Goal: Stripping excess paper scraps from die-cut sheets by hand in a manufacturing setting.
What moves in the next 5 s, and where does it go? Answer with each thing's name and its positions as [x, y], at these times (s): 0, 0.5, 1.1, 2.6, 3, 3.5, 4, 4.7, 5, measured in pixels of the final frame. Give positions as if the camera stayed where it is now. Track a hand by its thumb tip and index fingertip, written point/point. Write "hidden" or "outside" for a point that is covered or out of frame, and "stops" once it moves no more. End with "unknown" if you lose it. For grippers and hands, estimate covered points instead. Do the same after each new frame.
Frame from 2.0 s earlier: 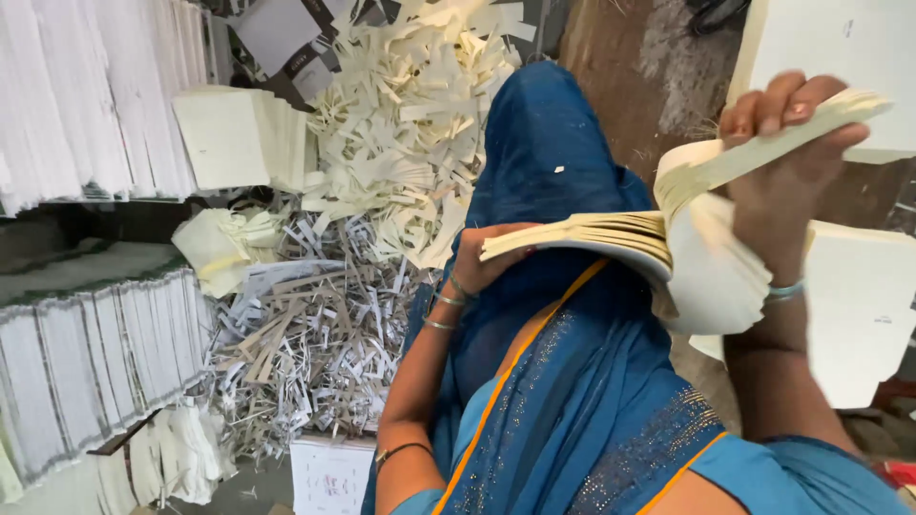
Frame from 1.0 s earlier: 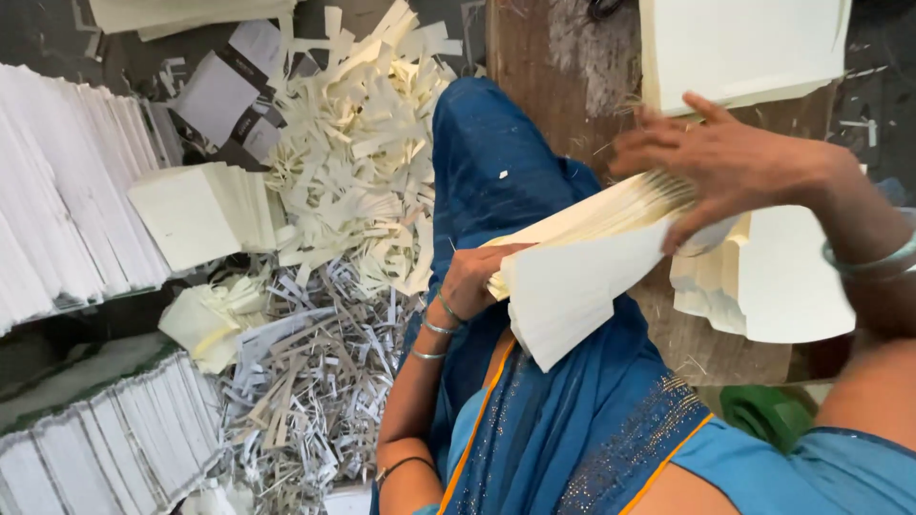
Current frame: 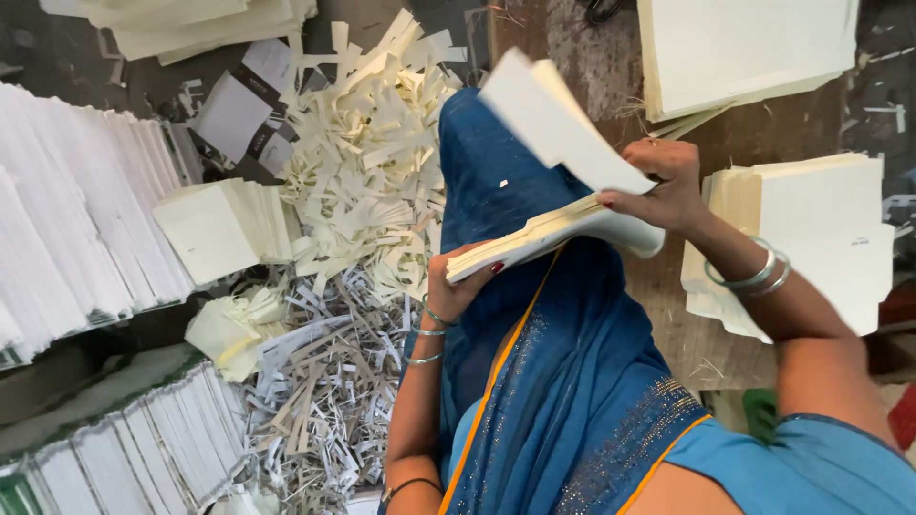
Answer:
stack of cream die-cut sheets: [551, 233] [534, 229] [525, 232] [533, 238] [538, 249] [521, 233] [525, 233] [522, 235] [571, 230]
bunch of cream paper offcuts: [565, 129] [595, 88] [528, 203] [622, 98] [619, 95] [619, 95] [619, 95] [619, 95] [661, 119]
left hand: [494, 265]/[494, 243] [486, 262]/[484, 250] [486, 251]/[483, 236] [464, 296]/[466, 276] [473, 306]/[471, 285] [460, 290]/[458, 272] [468, 298]/[468, 279] [467, 296]/[466, 278] [468, 281]/[449, 230]
right hand: [599, 199]/[624, 182] [620, 144]/[614, 155] [583, 237]/[601, 183] [633, 175]/[666, 133] [599, 175]/[578, 143] [613, 221]/[576, 161] [588, 217]/[599, 140] [586, 219]/[584, 175] [624, 222]/[628, 191]

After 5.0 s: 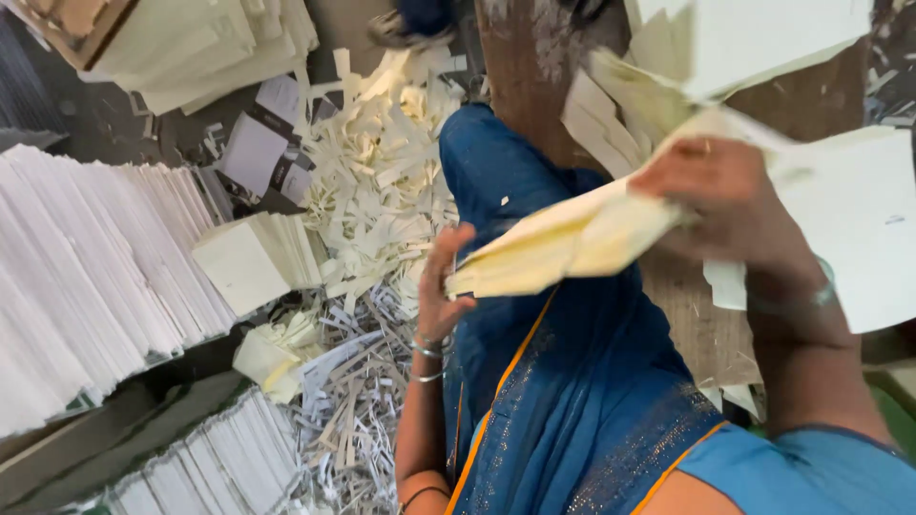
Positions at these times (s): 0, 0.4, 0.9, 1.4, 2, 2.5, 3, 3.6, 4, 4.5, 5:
stack of cream die-cut sheets: [572, 240] [557, 223] [555, 206] [533, 200] [534, 182] [521, 208] [513, 220] [498, 227] [488, 234] [529, 237] [551, 290]
bunch of cream paper offcuts: [658, 122] [689, 178] [690, 179] [576, 150] [612, 128] [587, 115] [539, 105] [581, 79] [490, 103] [507, 132] [534, 158]
left hand: [475, 293]/[456, 242] [536, 273]/[516, 225] [550, 260]/[490, 198] [489, 191]/[489, 174] [509, 217]/[495, 194] [502, 232]/[491, 210] [495, 237]/[477, 211] [463, 264]/[445, 243] [445, 269]/[427, 255] [474, 255]/[461, 241] [473, 271]/[462, 256]
right hand: [627, 229]/[629, 197] [561, 265]/[538, 227] [612, 203]/[592, 175] [572, 255]/[572, 228] [522, 201]/[538, 136] [527, 167]/[527, 173] [513, 162]/[520, 174] [585, 87]/[529, 95] [551, 206]/[555, 151] [565, 197]/[576, 170] [560, 239]/[577, 257]

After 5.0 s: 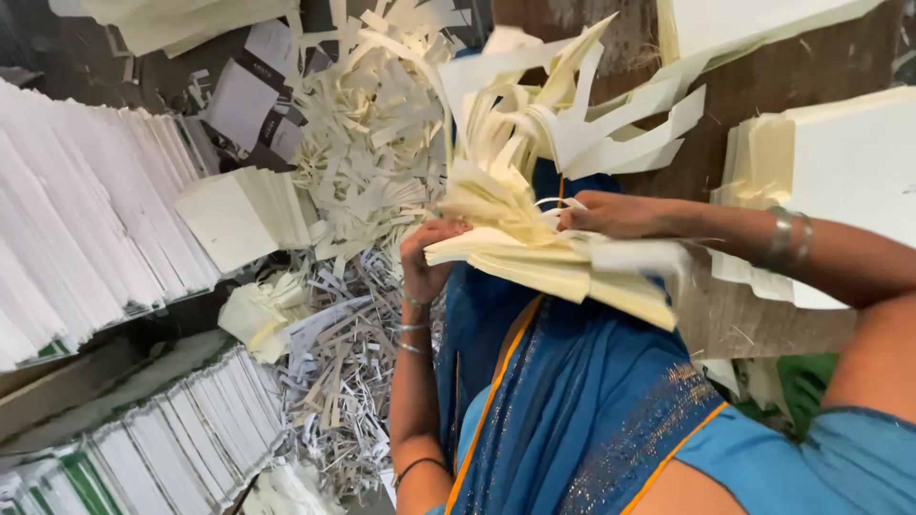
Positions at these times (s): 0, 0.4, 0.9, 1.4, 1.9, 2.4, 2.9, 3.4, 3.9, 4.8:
stack of cream die-cut sheets: [551, 267] [538, 257] [545, 228] [535, 222] [527, 236] [532, 242] [534, 222] [330, 270] [441, 166] [527, 142]
bunch of cream paper offcuts: [537, 129] [535, 136] [541, 119] [552, 85] [536, 83] [539, 86] [544, 100] [525, 67] [379, 32] [402, 70]
left hand: [471, 247]/[459, 231] [479, 260]/[467, 243] [483, 249]/[475, 234] [473, 266]/[462, 252] [489, 275]/[476, 262] [494, 279]/[480, 265] [464, 278]/[449, 263] [343, 334]/[304, 332] [340, 267]/[328, 246] [471, 200]/[459, 185]
right hand: [562, 215]/[578, 235] [604, 262]/[599, 216] [592, 192]/[616, 176] [619, 148]/[637, 104] [593, 211]/[608, 171] [602, 205]/[598, 186] [665, 93]/[668, 96] [583, 144]/[582, 77] [488, 41]/outside [578, 138]/[578, 102]

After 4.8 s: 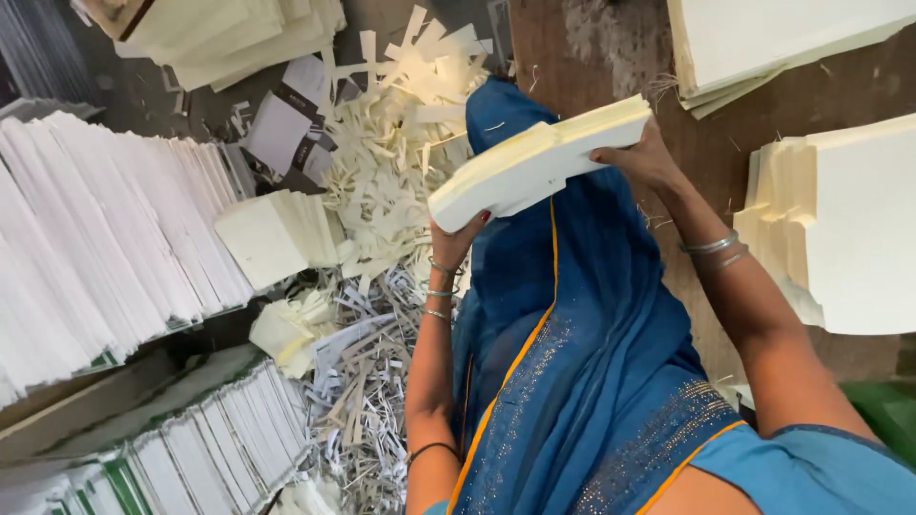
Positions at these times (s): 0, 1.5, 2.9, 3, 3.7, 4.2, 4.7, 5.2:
stack of cream die-cut sheets: [541, 160] [533, 154] [686, 126] [688, 124] [661, 167] outside outside outside
left hand: [486, 215]/[475, 201] [477, 205]/[464, 202] [603, 130]/[605, 106] [604, 129]/[607, 106] [609, 178]/[638, 147] [592, 151]/[594, 114] [647, 197]/[653, 186] [633, 180]/[640, 169]
right hand: [591, 156]/[591, 122] [619, 111]/[610, 103] [698, 132]/[713, 114] [697, 142]/[711, 125] [684, 199]/[691, 155] outside outside outside

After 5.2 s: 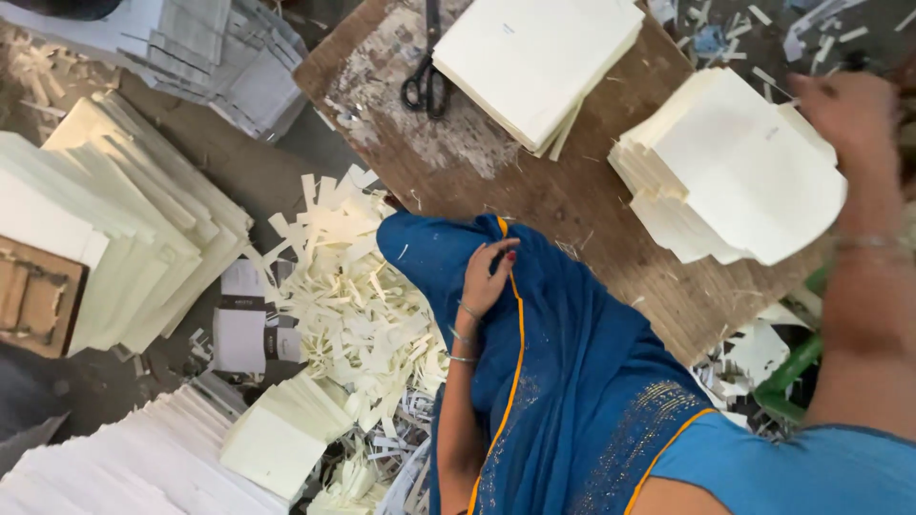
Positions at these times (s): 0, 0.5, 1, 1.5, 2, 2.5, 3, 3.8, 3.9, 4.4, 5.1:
stack of cream rectangular sheets: [537, 54] [507, 24] outside [526, 79] [526, 151] [524, 154] [537, 143] [450, 304] [398, 406] [460, 321] [450, 346]
left hand: [513, 254]/[515, 241] [468, 162]/[468, 151] [492, 113]/[479, 104] [500, 151]/[470, 134] [468, 176]/[451, 161] [465, 172]/[445, 155] [464, 172]/[449, 149] [494, 295]/[464, 270] [498, 311]/[469, 283] [520, 334]/[500, 302] [511, 346]/[493, 316]
right hand: [797, 86]/[809, 98] outside outside [608, 102]/[613, 59] [567, 153]/[571, 122] [566, 160]/[565, 143] [588, 146]/[589, 128] [548, 237]/[517, 132] [512, 318]/[462, 217] [453, 308]/[482, 288] [464, 264]/[500, 290]

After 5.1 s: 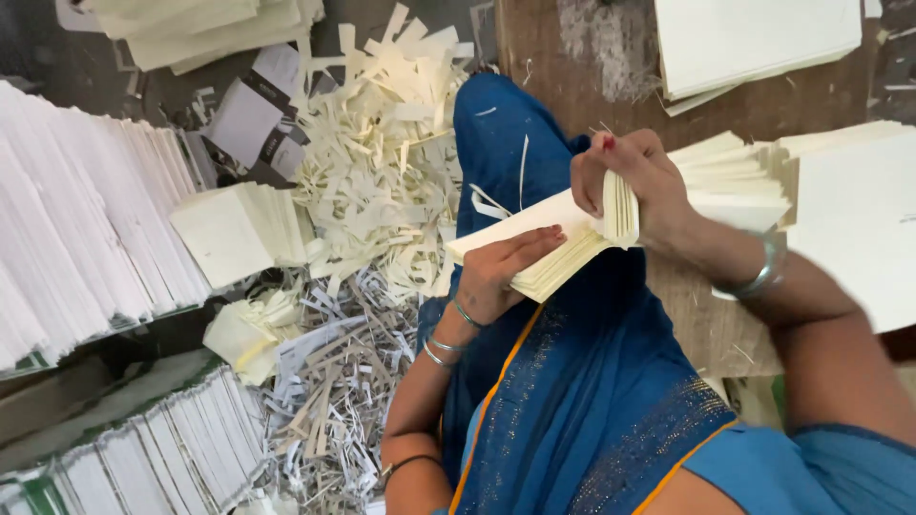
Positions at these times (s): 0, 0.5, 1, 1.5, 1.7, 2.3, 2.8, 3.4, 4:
stack of cream rectangular sheets: [615, 215] [609, 211] [583, 193] [559, 184] [552, 183] [516, 172] [517, 172] [494, 180] [491, 179]
left hand: [551, 275]/[563, 235] [554, 280]/[558, 242] [521, 266]/[518, 246] [523, 259]/[513, 237] [509, 258]/[499, 236] [476, 264]/[469, 244] [466, 255]/[460, 241] [468, 253]/[463, 237] [476, 250]/[471, 238]
right hand: [603, 156]/[604, 209] [629, 88]/[627, 179] [570, 244]/[520, 173] [559, 221]/[519, 168] [583, 175]/[570, 135] [597, 175]/[584, 141] [582, 164]/[574, 144] [575, 126]/[570, 106] [566, 120]/[563, 120]

